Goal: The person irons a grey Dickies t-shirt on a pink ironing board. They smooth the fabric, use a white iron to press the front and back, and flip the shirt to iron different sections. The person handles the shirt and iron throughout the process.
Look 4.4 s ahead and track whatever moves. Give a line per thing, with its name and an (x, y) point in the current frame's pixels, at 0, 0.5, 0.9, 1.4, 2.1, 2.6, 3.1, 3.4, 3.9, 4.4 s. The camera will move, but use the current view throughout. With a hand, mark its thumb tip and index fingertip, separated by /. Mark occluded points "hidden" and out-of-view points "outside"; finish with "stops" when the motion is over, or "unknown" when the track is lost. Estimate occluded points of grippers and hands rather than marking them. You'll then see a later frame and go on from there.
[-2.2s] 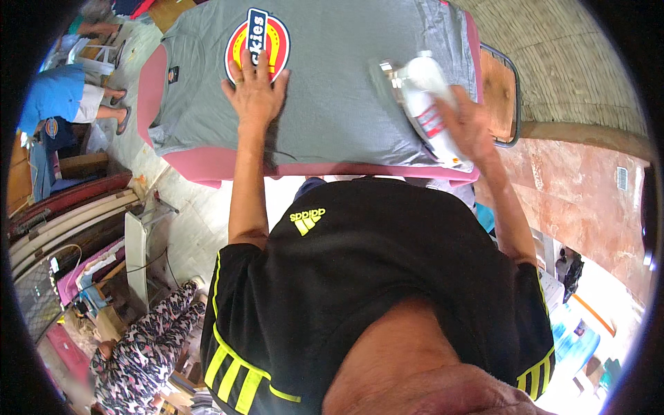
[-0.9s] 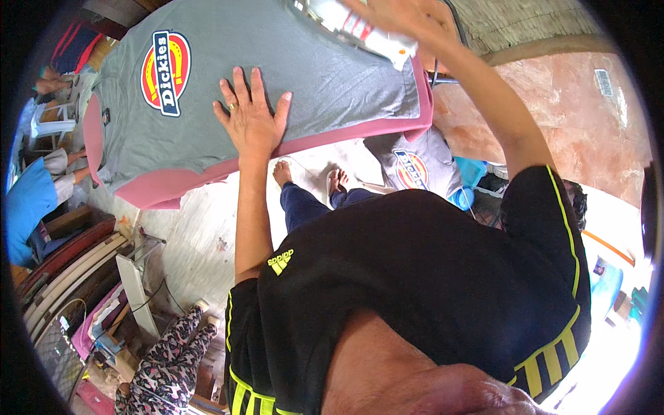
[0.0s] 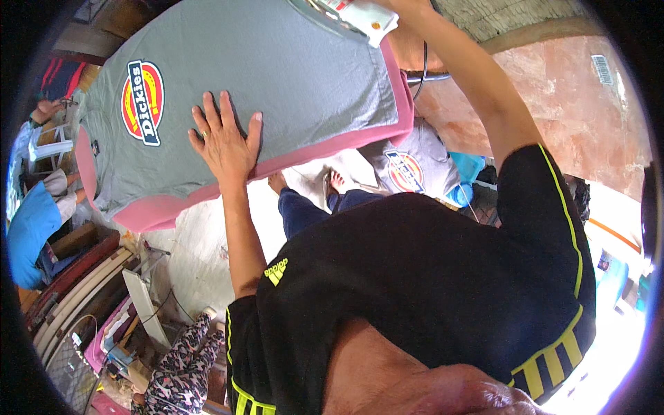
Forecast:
white clothes iron: (351, 13) (344, 52) (311, 116) (249, 137) (197, 179) (167, 193) (120, 208) (125, 203) (186, 188) (140, 200)
grey Dickies t-shirt: (218, 88) (218, 88) (218, 88) (218, 88) (218, 88) (209, 75) (179, 98) (183, 91) (212, 71) (196, 80)
left hand: (256, 117)/(221, 95) (257, 114)/(220, 94) (241, 152)/(205, 147) (190, 191)/(189, 192) (180, 196)/(175, 195) (113, 189)/(115, 193) (110, 211)/(117, 206) (110, 212)/(115, 206) (105, 192)/(108, 193) (109, 192)/(112, 190)
right hand: outside (337, 45)/(343, 27) (309, 110)/(318, 90) (224, 134)/(240, 114) (179, 180)/(193, 158) (154, 193)/(170, 173) (108, 214)/(114, 196) (106, 213)/(116, 192) (175, 189)/(186, 169) (126, 205)/(136, 185)

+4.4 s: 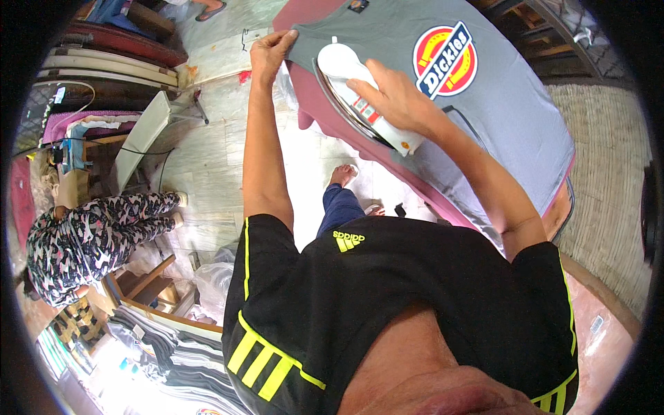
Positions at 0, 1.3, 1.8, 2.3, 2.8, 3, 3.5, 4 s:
white clothes iron: (361, 99) (333, 58) (397, 112) (436, 152) (464, 167) (496, 172) (517, 121) (510, 119)
grey Dickies t-shirt: (477, 104) (479, 108) (462, 113) stops
left hand: (294, 33)/(292, 35) (284, 32)/(281, 36) (335, 47)/(338, 36) (372, 76)/(351, 43) (397, 98)/(384, 60) (434, 150)/(433, 110) (432, 161)/(430, 121) (428, 157)/(429, 122)
right hand: (351, 84)/(368, 83) (324, 51)/(339, 44) (394, 106)/(406, 96) (441, 157)/(448, 147) (466, 162)/(474, 152) (500, 166)/(505, 158) (524, 103)/(528, 99) (522, 76)/(519, 72)

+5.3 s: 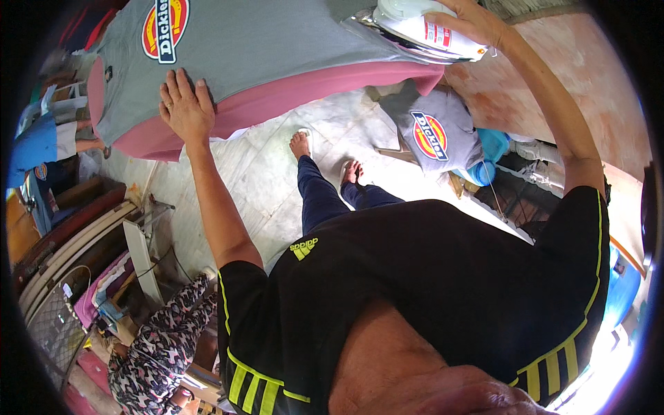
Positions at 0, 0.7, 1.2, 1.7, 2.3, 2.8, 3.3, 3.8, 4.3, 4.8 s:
white clothes iron: (423, 29) (273, 56) outside (353, 3) outside outside (403, 29) (398, 34) (361, 37) (229, 71)
left hand: (202, 81)/(180, 69) (185, 82)/(176, 70) (287, 57)/(260, 25) (295, 28)/outside (322, 39)/(303, 2) (391, 59)/(379, 22) (259, 46)/(222, 32) (238, 50)/(200, 43) (241, 49)/(205, 41) (163, 115)/(156, 107)
right hand: (424, 19)/(421, 14) (259, 55)/(265, 36) outside outside outside outside (412, 32)/(408, 18) (409, 39)/(395, 22) (372, 44)/(358, 26) (218, 74)/(224, 59)

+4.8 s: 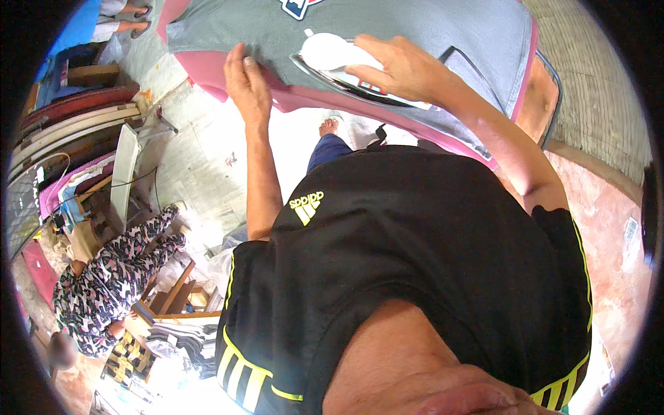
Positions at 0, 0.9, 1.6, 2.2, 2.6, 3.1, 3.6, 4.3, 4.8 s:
white clothes iron: (358, 73) outside (514, 31) (496, 69) (522, 67) (497, 124) (439, 125) (371, 101) (279, 61)
grey Dickies t-shirt: (368, 21) (368, 21) (368, 21) (368, 21) (368, 21) (368, 21) (368, 21) (368, 21) (399, 5)
left hand: (253, 58)/(247, 44) (373, 58)/(362, 21) (365, 57)/(352, 19) (353, 50)/(341, 14) (358, 49)/(345, 13) (362, 46)/(353, 9) (348, 47)/(337, 17) (243, 62)/(242, 57) (193, 25)/(182, 29)
right hand: (350, 70)/(357, 57) outside (517, 9)/(520, 8) (500, 43)/(503, 43) (528, 15)/(536, 21) (500, 120)/(510, 107) (439, 125)/(442, 110) (361, 96)/(373, 84) (263, 49)/(282, 41)

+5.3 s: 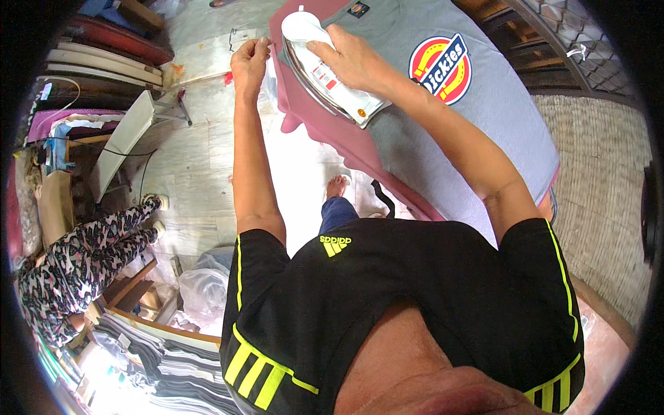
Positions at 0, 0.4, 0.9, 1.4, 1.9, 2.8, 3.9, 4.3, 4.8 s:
white clothes iron: (324, 73) (347, 90) (460, 176) (520, 147) (494, 230) (548, 211) (536, 192) (534, 242) (528, 243)
grey Dickies t-shirt: (467, 114) (469, 119) (446, 120) stops
left hand: (268, 37)/(273, 41) (290, 33)/(280, 34) (404, 107)/(397, 71) (436, 168)/(443, 126) (428, 159)/(438, 120) (465, 185)/(480, 163) (481, 244)/(495, 231) (506, 214)/(516, 217) (521, 215)/(523, 214)
right hand: (310, 45)/(331, 51) (333, 67)/(350, 67) (466, 175)/(473, 169) (536, 114)/(537, 115) (498, 239)/(505, 231) (564, 189)/(566, 181) (553, 157)/(552, 152) (554, 226)/(552, 224) (551, 229)/(554, 229)

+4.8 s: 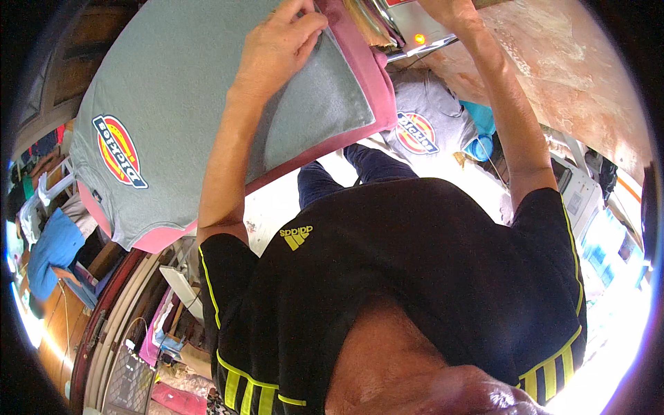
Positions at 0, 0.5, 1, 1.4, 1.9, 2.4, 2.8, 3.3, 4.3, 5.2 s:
white clothes iron: (405, 21) outside stops
grey Dickies t-shirt: (192, 104) (192, 104) (192, 104) (192, 104) (180, 111) (170, 119) (182, 133) (195, 142) (197, 127) (190, 116)
left hand: (321, 30)/(320, 26) (287, 10)/(286, 3) (230, 135)/(207, 123) (179, 193)/(162, 187) (145, 235)/(133, 224) (129, 236)/(122, 229) (138, 253)/(134, 246) (154, 254)/(144, 244) (87, 178)/(86, 178) (149, 92)/(124, 77)
right hand: outside (289, 47)/(272, 31) (365, 78)/(351, 63) (402, 83)/(393, 67) (397, 114)/(382, 88) (402, 98)/(386, 84) (414, 133)/(402, 123) (397, 153)/(382, 136) (113, 79)/(115, 71) outside

